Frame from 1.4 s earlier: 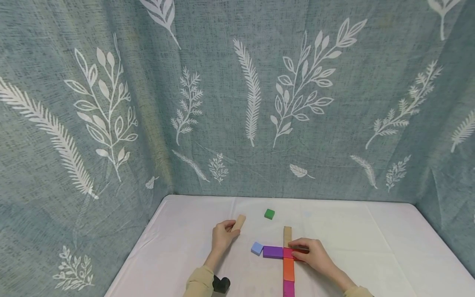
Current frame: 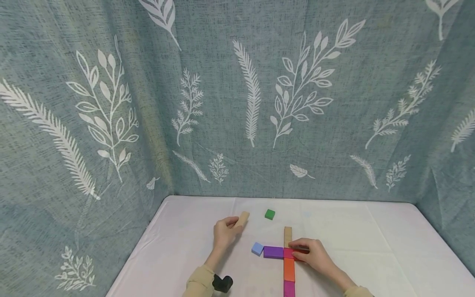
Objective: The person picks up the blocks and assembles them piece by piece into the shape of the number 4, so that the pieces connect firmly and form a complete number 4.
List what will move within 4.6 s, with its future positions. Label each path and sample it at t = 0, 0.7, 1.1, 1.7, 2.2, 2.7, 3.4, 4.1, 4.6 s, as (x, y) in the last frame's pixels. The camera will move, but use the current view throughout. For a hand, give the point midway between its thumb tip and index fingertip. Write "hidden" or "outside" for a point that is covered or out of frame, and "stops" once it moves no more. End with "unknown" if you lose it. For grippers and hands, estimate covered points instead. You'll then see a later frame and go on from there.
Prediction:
natural wood rectangular block: (242, 220) (252, 213) (259, 211) (267, 222) (267, 230) (267, 232) stops
left hand: (231, 220) (240, 213) (248, 212) (256, 222) (255, 230) (255, 232) stops

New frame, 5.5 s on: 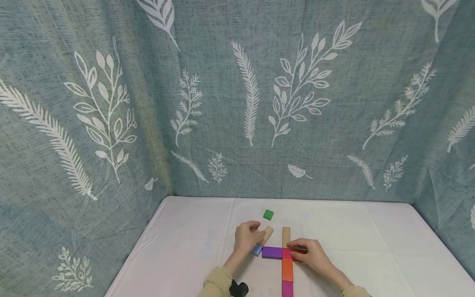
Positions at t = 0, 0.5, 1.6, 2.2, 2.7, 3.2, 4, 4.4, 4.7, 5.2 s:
green square block: (268, 214) (268, 214) (268, 214) (268, 214) (268, 214) (268, 214) (268, 214) (269, 213) (270, 210) (276, 208)
left hand: (252, 226) (252, 215) (258, 193) (259, 191) (257, 197) (256, 206) (259, 207) (259, 208) (260, 204) (266, 203)
right hand: (277, 245) (277, 245) (277, 245) (277, 246) (277, 246) (278, 245) (283, 236) stops

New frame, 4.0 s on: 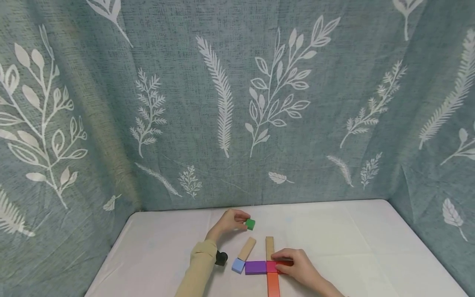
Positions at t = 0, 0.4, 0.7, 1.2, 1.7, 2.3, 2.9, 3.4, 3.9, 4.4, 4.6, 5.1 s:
green square block: (250, 224) (250, 225) (250, 222) (257, 222) (257, 229) (255, 234) stops
left hand: (238, 220) (238, 221) (239, 218) (245, 218) (245, 224) (244, 229) (244, 231) (244, 231) (244, 231) (244, 231) (243, 229) (237, 222)

